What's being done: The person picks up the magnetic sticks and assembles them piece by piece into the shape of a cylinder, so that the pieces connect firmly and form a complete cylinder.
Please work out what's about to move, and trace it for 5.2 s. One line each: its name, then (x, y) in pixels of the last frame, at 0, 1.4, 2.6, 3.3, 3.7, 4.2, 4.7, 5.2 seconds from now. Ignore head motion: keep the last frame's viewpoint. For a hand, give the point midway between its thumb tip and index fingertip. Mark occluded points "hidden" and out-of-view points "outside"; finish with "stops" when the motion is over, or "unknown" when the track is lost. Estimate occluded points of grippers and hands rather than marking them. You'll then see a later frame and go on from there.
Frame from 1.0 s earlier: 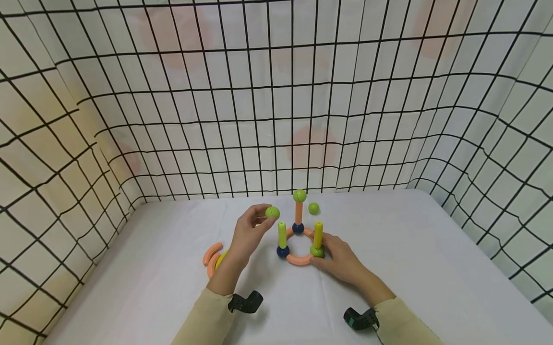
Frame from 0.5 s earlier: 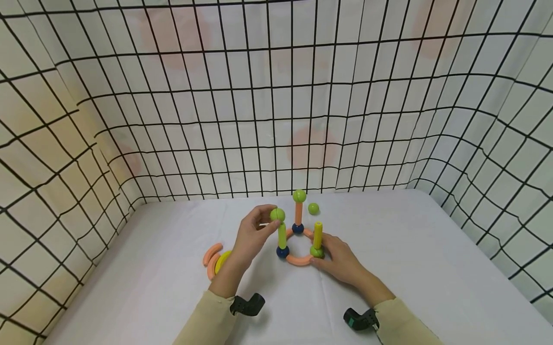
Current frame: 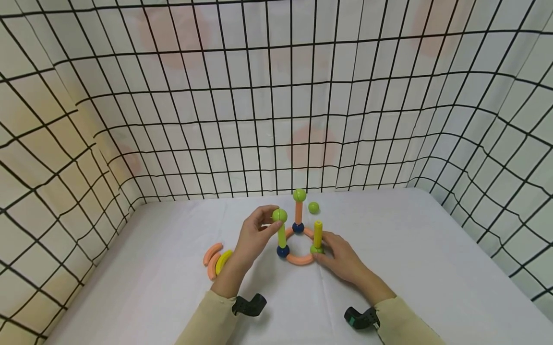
curved orange magnetic stick: (211, 252) hidden (211, 250) (211, 250) (209, 239) (214, 231) (221, 226) (233, 222)
left hand: (285, 215) (247, 219) (220, 245) (222, 247) (219, 234) (222, 223) (226, 222) (239, 217)

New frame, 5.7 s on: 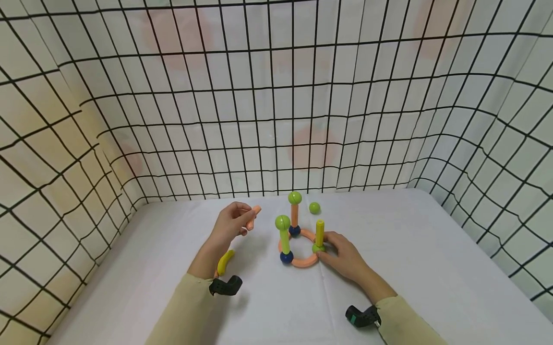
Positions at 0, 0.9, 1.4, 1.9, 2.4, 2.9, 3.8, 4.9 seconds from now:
curved orange magnetic stick: (252, 216) (269, 207) (275, 204) stops
left hand: (258, 211) (276, 200) (281, 197) (284, 199) (287, 200) (281, 202) unknown

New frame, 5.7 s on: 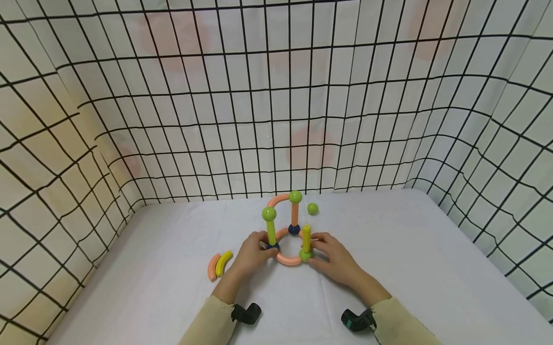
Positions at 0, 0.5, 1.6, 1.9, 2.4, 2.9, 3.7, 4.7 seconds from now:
green magnetic ball: (269, 214) (270, 207) (270, 202) stops
left hand: (280, 246) (279, 238) (274, 232) stops
right hand: (310, 253) (308, 256) (309, 247) (316, 234) (321, 216) (316, 209) (315, 210) (315, 214)

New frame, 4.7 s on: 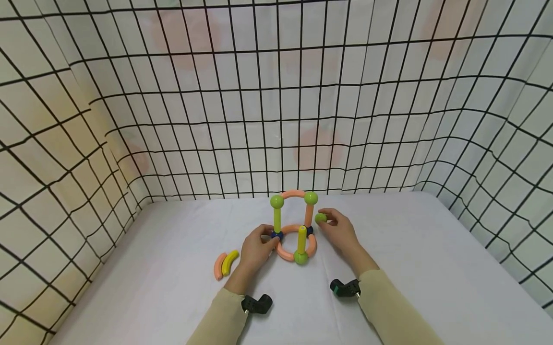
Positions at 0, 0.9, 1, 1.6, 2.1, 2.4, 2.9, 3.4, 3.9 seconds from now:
green magnetic ball: (321, 218) (320, 219) (320, 218) (313, 219) (306, 221) (303, 222) (299, 223) stops
right hand: (322, 216) (321, 215) (322, 215) (314, 216) (308, 219) (304, 220) stops

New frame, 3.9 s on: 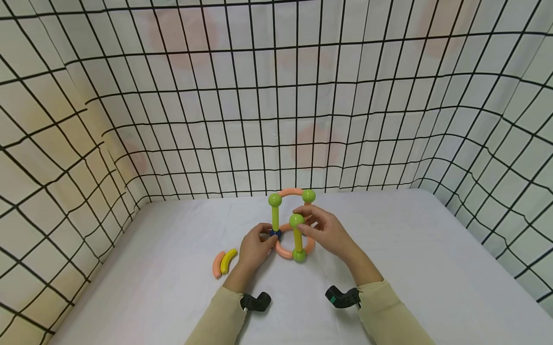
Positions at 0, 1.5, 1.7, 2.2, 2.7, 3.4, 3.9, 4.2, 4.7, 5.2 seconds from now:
green magnetic ball: (275, 200) (275, 200) (275, 200) (275, 200) (276, 198) (278, 196) (281, 195) stops
left hand: (279, 231) (279, 231) (279, 231) (279, 231) (280, 229) (282, 226) (282, 227) (282, 227) (280, 229) (260, 232)
right hand: (298, 221) (301, 218) (304, 216) (316, 212) (321, 220) (316, 226) stops

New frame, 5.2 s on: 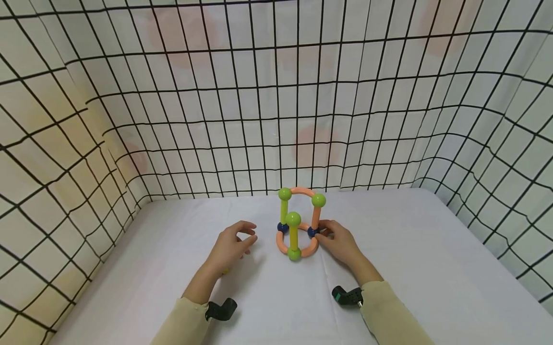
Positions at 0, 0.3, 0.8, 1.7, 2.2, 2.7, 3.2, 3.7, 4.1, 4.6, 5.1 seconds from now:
curved orange magnetic stick: (218, 264) (218, 264) (218, 264) (217, 264) (215, 262) (215, 262) (214, 256) (216, 247) (222, 243) (230, 238) (238, 231)
left hand: (260, 232) (249, 233) (234, 236) (227, 256) (227, 254) (227, 254) (225, 247) (224, 237) (228, 233) (235, 230) (242, 223)

